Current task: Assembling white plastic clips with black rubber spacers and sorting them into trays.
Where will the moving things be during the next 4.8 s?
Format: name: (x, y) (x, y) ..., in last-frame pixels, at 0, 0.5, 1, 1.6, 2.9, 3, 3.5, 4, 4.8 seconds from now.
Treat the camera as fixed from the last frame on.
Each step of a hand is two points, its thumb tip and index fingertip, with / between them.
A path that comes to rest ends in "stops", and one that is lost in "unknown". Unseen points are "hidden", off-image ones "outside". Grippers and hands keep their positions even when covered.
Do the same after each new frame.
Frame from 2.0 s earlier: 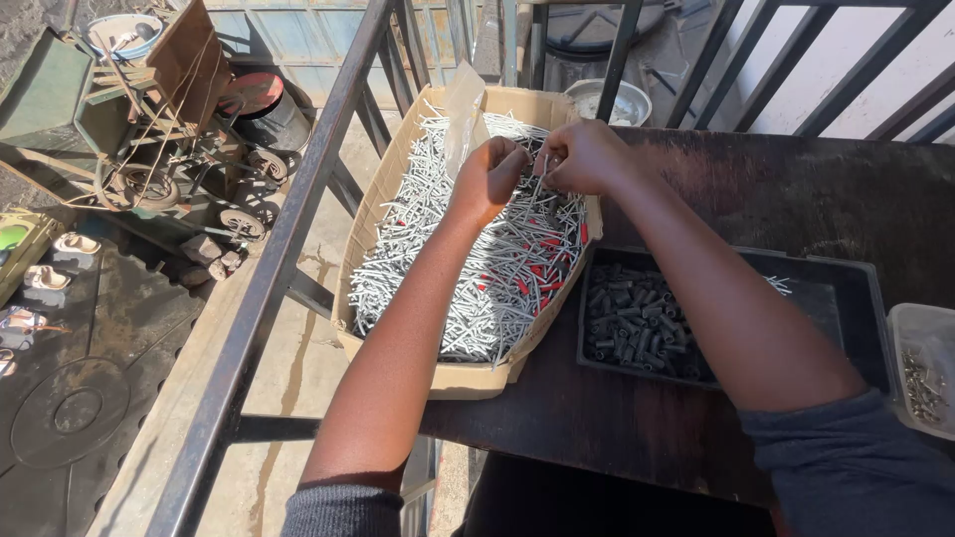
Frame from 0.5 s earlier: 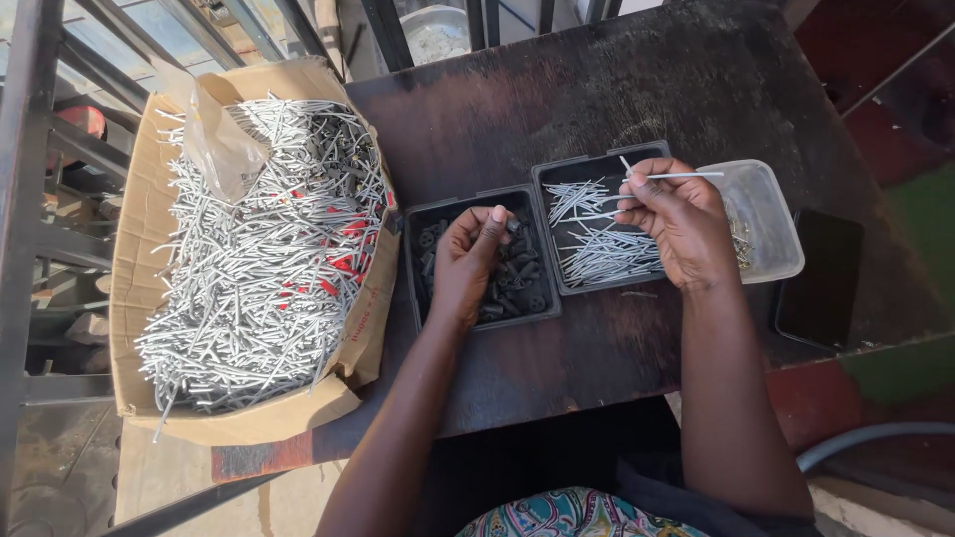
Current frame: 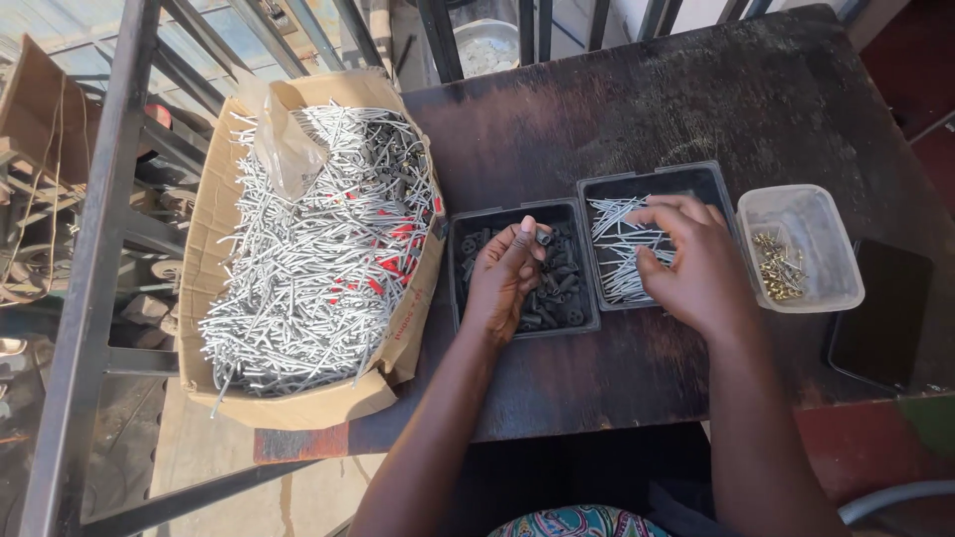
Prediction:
black rubber spacer: (542, 236) (509, 263) hidden hidden hidden hidden hidden hidden hidden
small bunch of black rubber spacers: hidden hidden hidden hidden (375, 162) (376, 143) (377, 178) (472, 202) (660, 231)
left hand: (530, 220)/(547, 232) (439, 222)/(527, 209) (506, 224)/(513, 197) (406, 199)/(399, 179) (331, 134)/(338, 114) (336, 138)/(341, 115) (359, 126)/(353, 109) (387, 137)/(386, 127) (429, 173)/(429, 159)
right hand: (643, 258)/(632, 220) (575, 244)/(571, 228) (554, 265)/(549, 248) (540, 278)/(534, 261) (383, 183)/(376, 177) (372, 165)/(368, 151) (367, 149)/(361, 158) (460, 162)/(443, 177) (674, 188)/(638, 193)

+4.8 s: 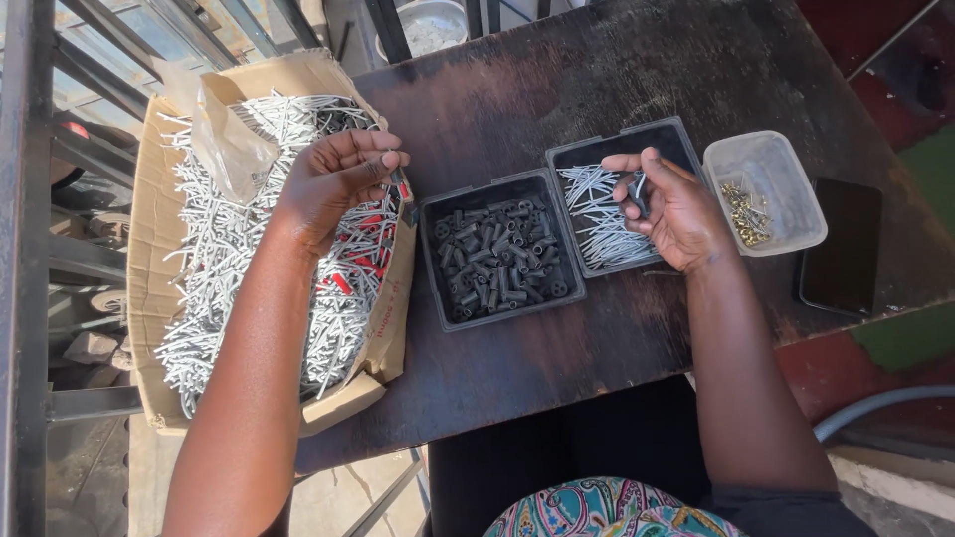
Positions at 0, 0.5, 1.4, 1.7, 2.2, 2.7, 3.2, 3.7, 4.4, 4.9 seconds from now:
left hand: (397, 160)/(394, 145) (434, 190)/(433, 171) (443, 201)/(438, 185) (457, 245)/(459, 212) (335, 169)/(344, 153) (315, 164)/(326, 167) (291, 159)/(306, 152) (314, 148)/(320, 130) (286, 121)/(298, 114) (280, 120)/(290, 114)
right hand: (647, 150)/(611, 160) (594, 168)/(589, 177) (508, 218)/(497, 200) (453, 246)/(446, 239) (474, 214)/(460, 188) (366, 156)/(359, 160) (352, 148)/(358, 146) (339, 143)/(337, 146) (360, 167)/(357, 168) (339, 167)/(340, 167)

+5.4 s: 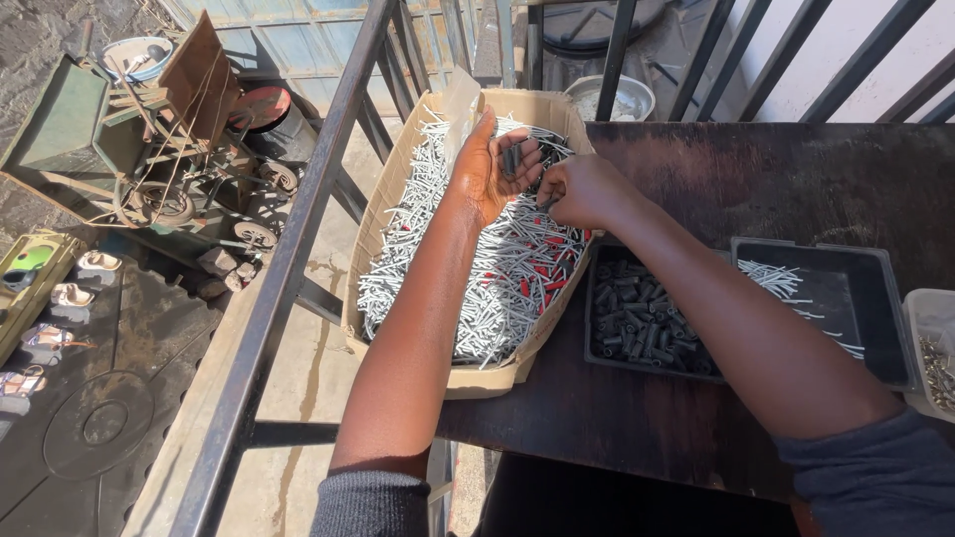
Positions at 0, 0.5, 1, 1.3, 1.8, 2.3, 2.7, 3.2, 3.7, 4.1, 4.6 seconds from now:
left hand: (486, 108)/(524, 137) (500, 125)/(513, 134) (510, 126)/(512, 135) (513, 132)/(510, 139) (513, 131)/(509, 136) (511, 131)/(509, 135) (509, 128)/(509, 132) (511, 128)/(508, 133) (510, 126)/(509, 133) (500, 124)/(517, 138) (488, 112)/(501, 132)
right hand: (555, 208)/(545, 205) (556, 153)/(538, 151) (545, 181)/(540, 183) (541, 182)/(539, 189) (531, 182)/(532, 185) (524, 190)/(525, 184) (535, 170)/(528, 167) (522, 199)/(519, 186) (520, 206)/(518, 192) (545, 147)/(540, 139) (551, 161)/(542, 162)

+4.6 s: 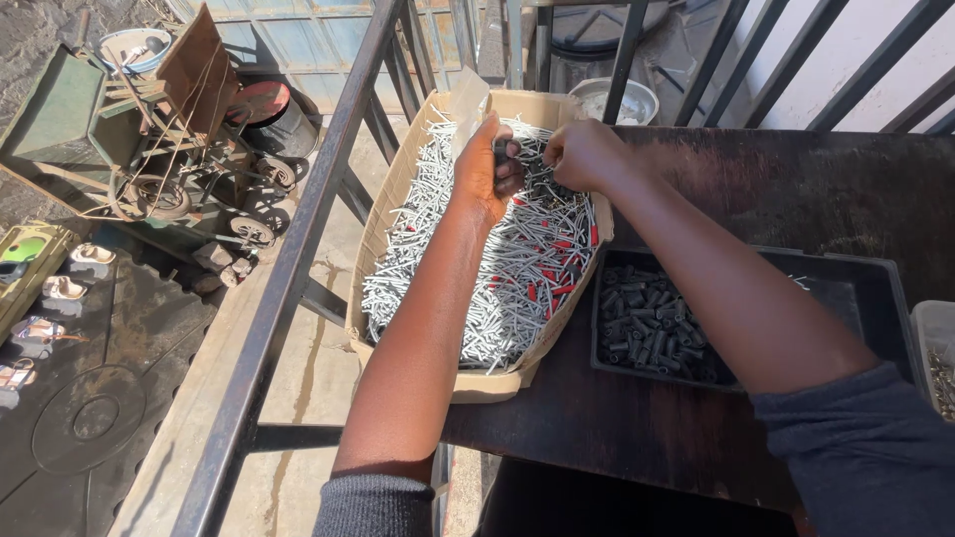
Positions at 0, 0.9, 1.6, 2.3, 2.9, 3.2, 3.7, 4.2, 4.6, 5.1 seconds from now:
handful of black rubber spacers: (503, 154) (515, 163) (536, 169) hidden hidden hidden hidden hidden hidden hidden
black rubber spacer: hidden (521, 154) (644, 206) hidden hidden hidden hidden hidden hidden hidden
left hand: (495, 113)/(508, 133) (512, 109)/(545, 135) (553, 139)/(556, 144) (680, 329)/(676, 298) (663, 347)/(680, 287) (515, 204)/(556, 186) (539, 198)/(540, 213) (536, 203)/(542, 191) (535, 201)/(539, 189) (529, 191)/(539, 190)
right hand: (557, 163)/(547, 164) (524, 156)/(517, 138) (652, 207)/(649, 198) (719, 326)/(703, 292) (671, 350)/(674, 336) (702, 338)/(699, 316) (675, 297)/(663, 281) (559, 183)/(557, 189) (561, 211)/(556, 201) (559, 211)/(555, 206)

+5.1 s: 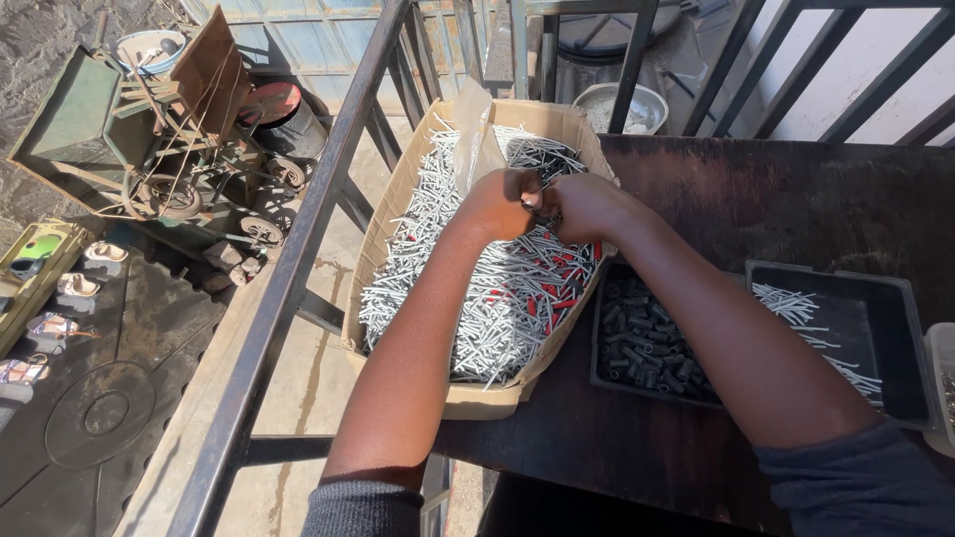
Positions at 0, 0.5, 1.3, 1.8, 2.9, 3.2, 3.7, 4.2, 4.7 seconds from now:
few white sticks: hidden hidden (539, 180) (534, 180) (663, 304) (667, 301) (695, 319) (706, 333) (758, 304)
few small brass screws: hidden hidden hidden hidden hidden hidden hidden (666, 329) (693, 319)
left hand: (527, 206)/(537, 205) (535, 185)/(539, 173) (543, 159)/(562, 153) (531, 157)/(555, 155) (654, 270)/(684, 246) (647, 279)/(680, 253) (664, 283)/(675, 255) (661, 284)/(696, 273) (638, 280)/(704, 270)
right hand: (559, 225)/(555, 219) (556, 212)/(555, 213) (540, 176)/(536, 172) (550, 177)/(545, 165) (684, 328)/(694, 303) (705, 298)/(702, 291) (694, 332)/(688, 305) (687, 338)/(679, 327) (764, 298)/(744, 292)

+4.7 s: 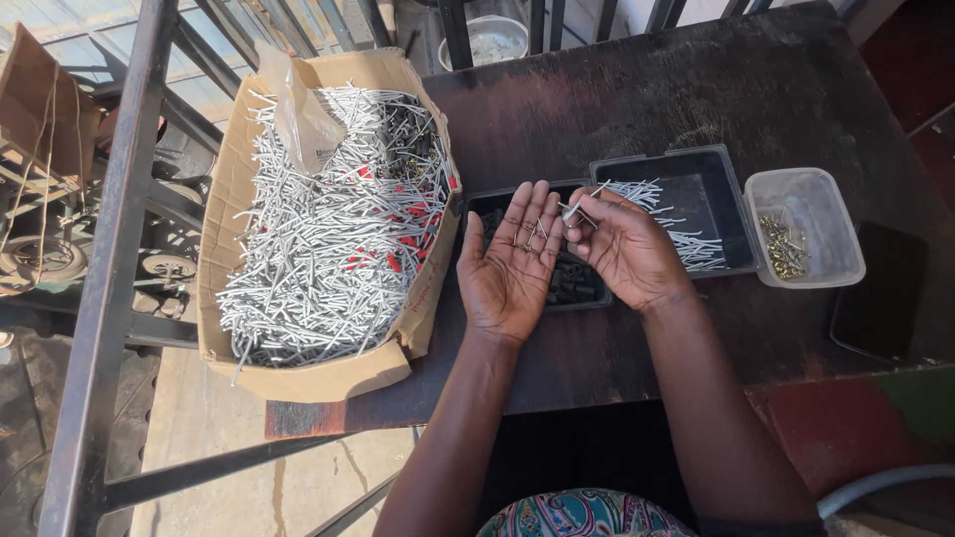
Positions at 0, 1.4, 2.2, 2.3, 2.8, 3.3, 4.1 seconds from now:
few white sticks: (582, 206) outside hidden hidden hidden hidden hidden
few small brass screws: (531, 236) (803, 228) hidden hidden hidden hidden hidden
left hand: (471, 213)/(530, 186) (784, 150)/(809, 183) (671, 283)/(676, 276) (589, 219)/(595, 209) (375, 165)/(378, 172) (374, 163)/(380, 163) (389, 159)/(390, 156)
right hand: (584, 199)/(569, 198) outside (680, 234)/(655, 213) (677, 231)/(657, 210) (528, 196)/(517, 185) (395, 161)/(396, 160) (436, 163)/(427, 167)

